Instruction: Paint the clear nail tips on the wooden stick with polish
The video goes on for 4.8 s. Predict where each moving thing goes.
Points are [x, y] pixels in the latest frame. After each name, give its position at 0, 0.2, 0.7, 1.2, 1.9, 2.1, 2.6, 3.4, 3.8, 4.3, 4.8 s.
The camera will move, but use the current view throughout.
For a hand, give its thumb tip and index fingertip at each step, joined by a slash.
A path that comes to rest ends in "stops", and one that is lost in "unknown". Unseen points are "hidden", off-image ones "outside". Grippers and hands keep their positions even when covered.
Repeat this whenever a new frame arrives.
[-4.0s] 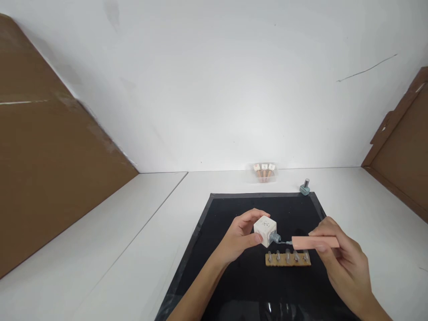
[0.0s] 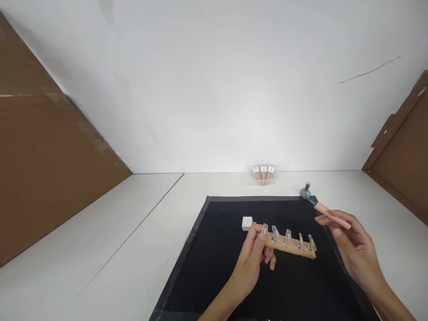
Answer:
peach polish brush cap: [331, 215] [316, 216] [299, 230] [299, 228] [302, 232] [302, 228] [302, 230] [298, 235] [296, 230] [293, 235] [289, 239]
wooden stick with clear nail tips: [288, 243] [293, 255] [291, 257] [291, 255] [293, 259] [294, 260] [294, 263] [296, 263] [294, 262] [290, 260] [287, 257]
left hand: [268, 229]/[267, 241] [274, 235]/[274, 247] [274, 238]/[274, 253] [278, 240]/[277, 256] [280, 241]/[279, 255] [278, 241]/[277, 255] [278, 242]/[276, 256] [281, 244]/[280, 258] [280, 243]/[278, 258] [274, 240]/[274, 254] [269, 237]/[271, 250]
right hand: [330, 227]/[325, 214] [323, 209]/[312, 211] [295, 222]/[296, 233] [293, 222]/[296, 233] [296, 226]/[295, 234] [295, 224]/[296, 233] [295, 225]/[295, 234] [292, 226]/[296, 239] [292, 223]/[292, 232] [289, 236]/[284, 236] [292, 241]/[271, 235]

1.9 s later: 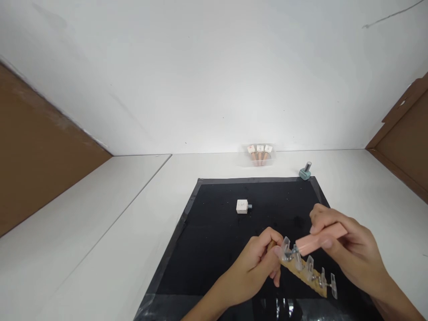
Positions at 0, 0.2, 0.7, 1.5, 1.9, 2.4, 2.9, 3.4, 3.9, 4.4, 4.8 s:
peach polish brush cap: [320, 238] [319, 232] [320, 235] [313, 239] [309, 232] [304, 239] [301, 248] [328, 234] [319, 238] [319, 236] [313, 248]
wooden stick with clear nail tips: [303, 268] [304, 271] [304, 275] [306, 272] [303, 273] [299, 271] [296, 270] [294, 265] [298, 264] [298, 260] [298, 264]
left hand: [284, 244]/[281, 257] [282, 245]/[279, 257] [282, 246]/[278, 258] [285, 247]/[282, 260] [284, 246]/[279, 260] [277, 244]/[275, 256] [271, 242]/[271, 253] [274, 249]/[274, 259] [281, 255]/[279, 265] [283, 258]/[281, 266] [283, 259]/[282, 268]
right hand: [311, 230]/[308, 239] [310, 227]/[308, 237] [310, 229]/[308, 239] [304, 228]/[308, 244] [304, 224]/[301, 232] [298, 238]/[292, 241] [303, 245]/[275, 246] [330, 238]/[320, 242] [325, 244]/[312, 254] [317, 243]/[311, 259] [313, 243]/[309, 261]

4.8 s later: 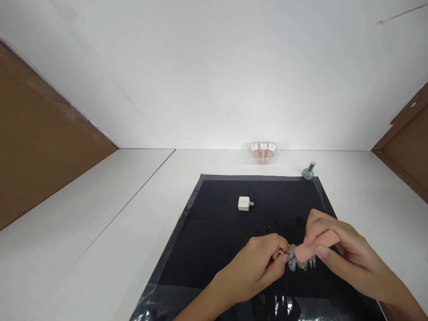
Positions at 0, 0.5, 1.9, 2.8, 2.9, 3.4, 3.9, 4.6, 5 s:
peach polish brush cap: [316, 245] [328, 232] [318, 238] [325, 232] [323, 242] [319, 241] [320, 244] [322, 230] [319, 243]
wooden stick with clear nail tips: [299, 261] [301, 261] [293, 251] stops
left hand: [284, 255]/[283, 264] [284, 245]/[282, 257] [280, 241]/[277, 249] [283, 253]/[282, 261] [284, 253]/[283, 261] [287, 250]/[287, 257] [288, 249]/[289, 257] [287, 250]/[288, 258] [286, 252]/[289, 260]
right hand: [316, 240]/[312, 258] [336, 228]/[320, 239] [312, 241]/[297, 242] [322, 237]/[318, 252] [320, 237]/[317, 252] [312, 242]/[314, 258] [312, 241]/[314, 258] [311, 235]/[315, 252] [310, 238]/[316, 255]

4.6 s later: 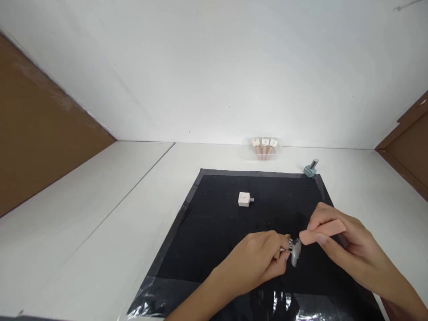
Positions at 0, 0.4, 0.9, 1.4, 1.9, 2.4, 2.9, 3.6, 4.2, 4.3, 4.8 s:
peach polish brush cap: [322, 232] [318, 245] [325, 245] [324, 244] [322, 208] [317, 228] [320, 223] [314, 222] [318, 216] [323, 219] [308, 231]
wooden stick with clear nail tips: [294, 250] [293, 251] [293, 255] [295, 254] [289, 220] [286, 228] [291, 231] [295, 235] [294, 233] [295, 234] [289, 235]
left hand: [283, 250]/[284, 258] [282, 251]/[285, 260] [279, 255]/[278, 264] [280, 247]/[277, 255] [274, 211]/[273, 218] [277, 224]/[276, 231] [276, 228]/[277, 232] [278, 231]/[279, 235] [278, 231]/[280, 234] [278, 231]/[279, 234] [277, 227]/[273, 232]
right hand: [310, 236]/[313, 254] [308, 239]/[314, 258] [317, 238]/[314, 253] [310, 240]/[307, 245] [317, 211]/[307, 209] [318, 227]/[304, 227] [321, 226]/[307, 224] [314, 223]/[304, 223] [316, 218]/[306, 218] [322, 217]/[309, 215] [306, 231]/[295, 225]

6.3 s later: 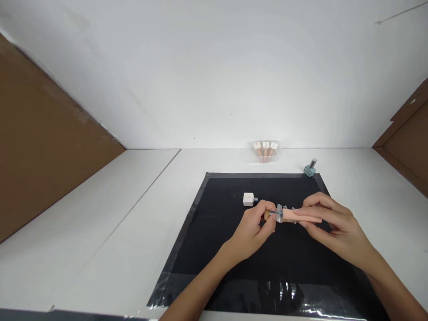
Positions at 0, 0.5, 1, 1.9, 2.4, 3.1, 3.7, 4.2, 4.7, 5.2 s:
peach polish brush cap: [302, 217] [315, 205] [318, 212] [312, 208] [310, 211] [314, 211] [315, 216] [317, 210] [312, 208] [308, 217]
wooden stick with clear nail tips: [283, 215] [287, 218] [291, 223] [294, 225] [293, 226] [293, 226] [296, 231] stops
left hand: [275, 214]/[275, 219] [274, 220]/[276, 223] [280, 222]/[281, 228] [283, 225]/[283, 231] [284, 225]/[286, 230] [284, 226]/[285, 231] [284, 228]/[284, 231] [285, 227]/[284, 231] [285, 229]/[285, 233] [287, 231]/[288, 237]
right hand: [307, 217]/[289, 215] [314, 210]/[312, 203] [324, 206]/[313, 207] [310, 209]/[308, 211] [304, 210]/[306, 216] [306, 208]/[307, 213] [307, 209]/[309, 214] [307, 207]/[310, 214] [304, 207]/[305, 218] [302, 210]/[307, 226]

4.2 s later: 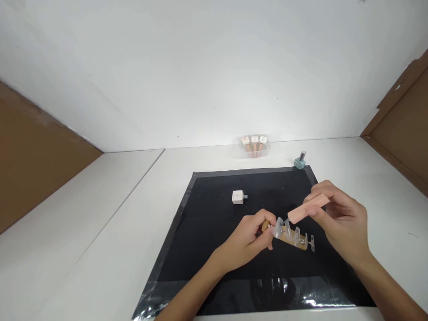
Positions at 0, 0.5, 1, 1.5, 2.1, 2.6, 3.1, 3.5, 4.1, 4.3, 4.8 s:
peach polish brush cap: [308, 209] [303, 206] [299, 216] [303, 219] [304, 207] [305, 208] [304, 211] [307, 206] [311, 206] [305, 209] [303, 219]
wooden stick with clear nail tips: [290, 235] [288, 233] [288, 233] [287, 235] [288, 234] [288, 234] [287, 232] [289, 233] [293, 242] [293, 245] [294, 250]
left hand: [275, 228]/[274, 232] [275, 231]/[276, 235] [278, 232]/[279, 239] [278, 235]/[279, 241] [276, 235]/[277, 242] [276, 235]/[277, 242] [273, 232]/[273, 239] [273, 231]/[271, 237] [276, 236]/[274, 241] [276, 237]/[274, 243] [279, 240]/[275, 244]
right hand: [297, 206]/[301, 214] [294, 206]/[296, 219] [292, 209]/[298, 226] [295, 208]/[300, 222] [297, 202]/[300, 219] [298, 204]/[300, 216] [298, 204]/[302, 216] [302, 200]/[305, 208] [308, 200]/[305, 209] [302, 202]/[302, 211] [300, 204]/[300, 212]

